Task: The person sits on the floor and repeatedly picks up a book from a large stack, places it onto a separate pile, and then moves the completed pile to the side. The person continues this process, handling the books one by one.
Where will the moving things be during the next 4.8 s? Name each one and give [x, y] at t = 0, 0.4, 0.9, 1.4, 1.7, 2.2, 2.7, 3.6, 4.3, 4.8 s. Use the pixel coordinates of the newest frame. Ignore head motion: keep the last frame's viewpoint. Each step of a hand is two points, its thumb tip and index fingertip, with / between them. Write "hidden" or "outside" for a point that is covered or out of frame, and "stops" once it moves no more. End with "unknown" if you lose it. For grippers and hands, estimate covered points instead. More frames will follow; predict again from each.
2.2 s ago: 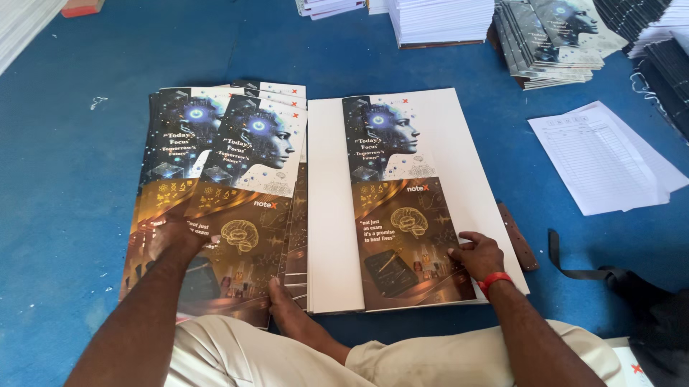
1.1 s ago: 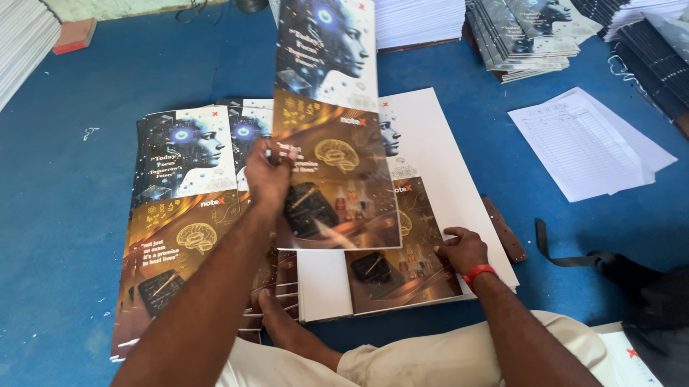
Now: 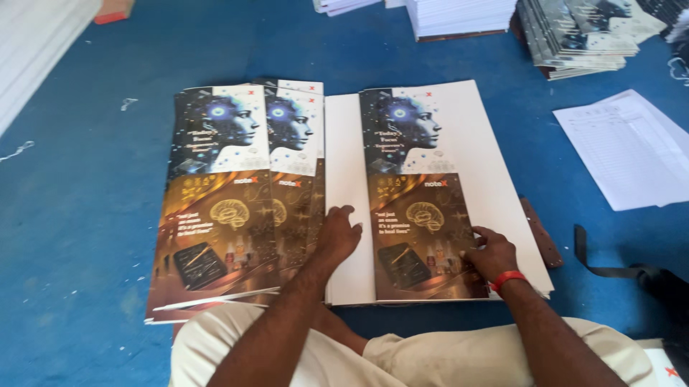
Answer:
noteX printed notebook: [215, 188] [215, 188] [222, 186] [224, 172] [240, 140] [337, 113] [408, 188] [414, 185] stops
noteX printed notebook: [293, 183] [293, 183] [293, 183] [293, 183] [293, 183] [293, 183] [293, 183] [293, 183] [293, 183] [252, 192]
left hand: [359, 225]/[351, 210] [286, 223]/[273, 201] [235, 242]/[170, 236] [226, 223]/[177, 212] [222, 197]/[200, 184] [300, 186]/[285, 192] [379, 230]/[365, 225] [360, 237]/[354, 226] [267, 209]/[251, 197] [251, 233]/[196, 220]
right hand: [462, 253]/[471, 229] [463, 253]/[471, 229] [465, 241]/[474, 232] [461, 239]/[468, 229] [461, 239]/[468, 230] [461, 234]/[465, 225] [453, 242]/[463, 226] [464, 249]/[472, 227] stops

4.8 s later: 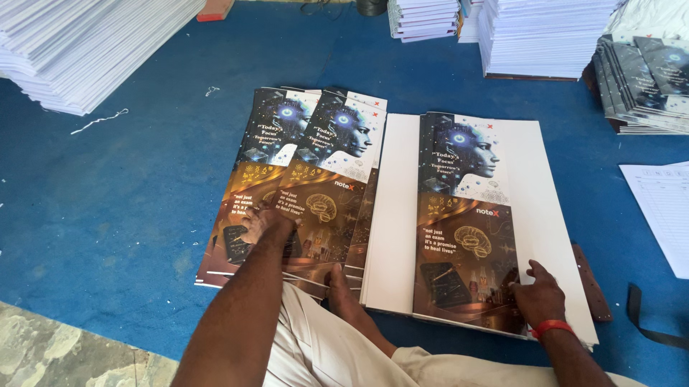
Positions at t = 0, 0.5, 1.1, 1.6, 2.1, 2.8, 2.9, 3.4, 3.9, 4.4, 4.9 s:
noteX printed notebook: [320, 185] [335, 180] [390, 103] [473, 172] [468, 207] stops
noteX printed notebook: [255, 177] [255, 177] [255, 177] [255, 177] [255, 177] [255, 177] [255, 177] [283, 177] [286, 176] [323, 138] [449, 149]
left hand: [303, 224]/[257, 202] [295, 208]/[281, 204] [340, 169]/[334, 161] [429, 219]/[420, 214] [429, 250]/[415, 246] [380, 221]/[362, 216] [362, 210]/[346, 205] [288, 207]/[254, 191] [283, 218]/[239, 198] [293, 174]/[276, 171] [405, 190]/[393, 180]
right hand: [511, 287]/[533, 265] [510, 285]/[531, 261] [510, 279]/[530, 255] [536, 261]/[529, 263] [502, 283]/[519, 264] [502, 293]/[517, 266] [503, 294]/[517, 266] [502, 294]/[515, 265] [501, 292]/[515, 264] [509, 270]/[524, 254] [554, 244]/[571, 228]

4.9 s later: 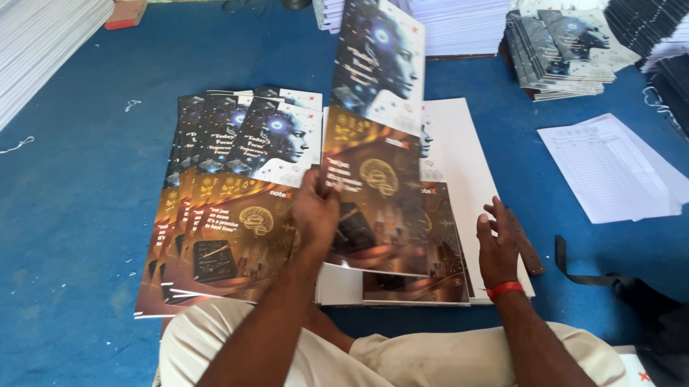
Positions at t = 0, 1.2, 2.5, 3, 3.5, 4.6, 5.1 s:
noteX printed notebook: [374, 140] [403, 195] [403, 195] [403, 195] hidden hidden hidden
noteX printed notebook: [250, 193] [250, 193] [251, 169] [295, 125] [390, 175] [402, 199] [402, 199]
noteX printed notebook: [207, 185] [207, 185] [207, 185] [207, 185] [207, 185] [207, 185] [227, 195]
left hand: [340, 185]/[327, 177] [292, 204]/[274, 199] [223, 202]/[211, 190] [258, 183]/[249, 171] [357, 211]/[347, 201] [295, 223]/[279, 226] [237, 239]/[180, 221]
right hand: [481, 216]/[495, 198] [418, 280]/[417, 243] [421, 282]/[421, 245] [423, 266]/[424, 239] [454, 227]/[446, 224] [422, 282]/[425, 243] [421, 279]/[424, 241]

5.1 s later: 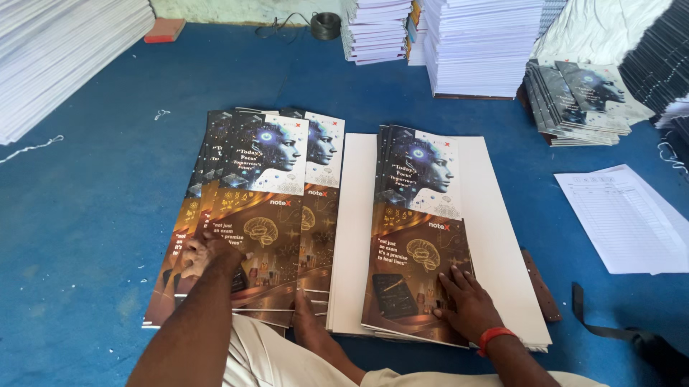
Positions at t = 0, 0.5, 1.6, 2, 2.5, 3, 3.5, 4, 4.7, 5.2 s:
noteX printed notebook: [253, 210] [276, 193] [437, 186] [433, 222] [425, 226] [423, 228] [423, 228] [423, 228] hidden hidden
noteX printed notebook: [319, 202] [319, 202] [319, 202] [319, 202] [319, 202] [306, 199] [301, 198] [305, 159] [432, 215] [423, 225]
left hand: [254, 253]/[201, 229] [252, 229]/[232, 217] [381, 224]/[372, 205] [391, 253]/[377, 236] [389, 268]/[365, 248] [284, 244]/[248, 221] [269, 235]/[247, 228] [268, 207]/[264, 199] [386, 258]/[380, 246] [381, 275]/[369, 264]
right hand: [436, 313]/[441, 274] [435, 309]/[441, 277] [480, 267]/[488, 243] [448, 281]/[458, 252] [433, 312]/[437, 274] [434, 312]/[438, 275] [435, 311]/[439, 274] [435, 302]/[442, 274] [492, 261]/[487, 251] [432, 309]/[436, 272]

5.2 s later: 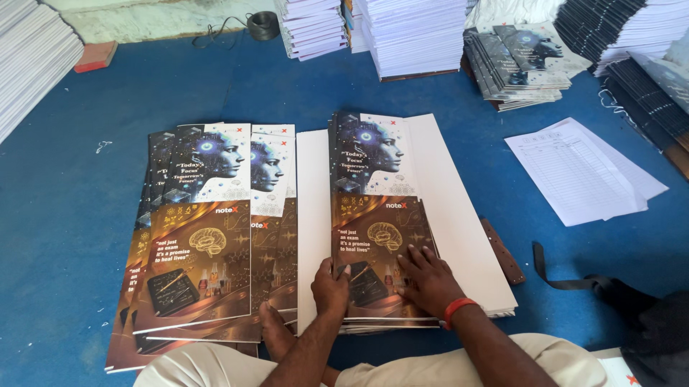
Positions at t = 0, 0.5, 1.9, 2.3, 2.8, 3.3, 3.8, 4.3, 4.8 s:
noteX printed notebook: [201, 218] [201, 218] [242, 154] [355, 170] [378, 213] [375, 213] [381, 214] stops
noteX printed notebook: [269, 224] [269, 224] [269, 224] [269, 224] [269, 224] [269, 224] [269, 224] [208, 231] [208, 208]
left hand: [348, 268]/[335, 259] [296, 246]/[288, 244] [216, 197]/[195, 182] [318, 217]/[304, 203] [348, 257]/[328, 250] [346, 257]/[328, 263] [238, 254]/[209, 243] [221, 271]/[170, 253] [198, 243]/[183, 235]
right hand: [400, 291]/[399, 255] [404, 294]/[404, 258] [413, 254]/[414, 239] [436, 238]/[437, 221] [409, 259]/[417, 228] [390, 297]/[390, 257] [392, 296]/[392, 259] [393, 295]/[393, 259] [393, 284]/[392, 255]

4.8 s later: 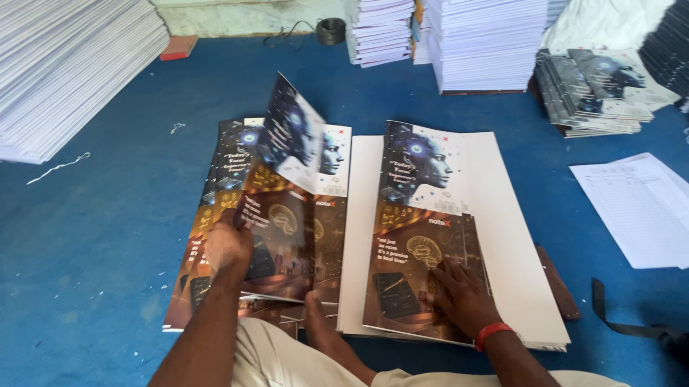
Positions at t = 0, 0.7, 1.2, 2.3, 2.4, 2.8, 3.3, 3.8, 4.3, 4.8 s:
noteX printed notebook: [280, 193] [377, 147] [422, 227] [422, 226] [422, 226] [422, 226] [422, 226] [422, 226] hidden hidden
noteX printed notebook: [228, 196] [228, 196] [228, 196] [262, 199] [262, 198] [266, 198] [273, 192] [305, 156] [448, 190] [456, 221]
left hand: [250, 225]/[237, 216] [325, 194]/[318, 191] [384, 257]/[371, 251] [264, 242]/[214, 228] [261, 245]/[208, 238] [262, 256]/[209, 240] [256, 235]/[230, 224] [277, 215]/[268, 197] [385, 247]/[375, 221] [400, 273]/[386, 255]
right hand: [429, 295]/[431, 267] [479, 256]/[478, 238] [451, 267]/[459, 247] [430, 304]/[435, 269] [430, 304]/[435, 270] [430, 303]/[434, 269] [435, 288]/[438, 264] [457, 265]/[460, 240] [479, 253]/[484, 231] [440, 289]/[447, 260]

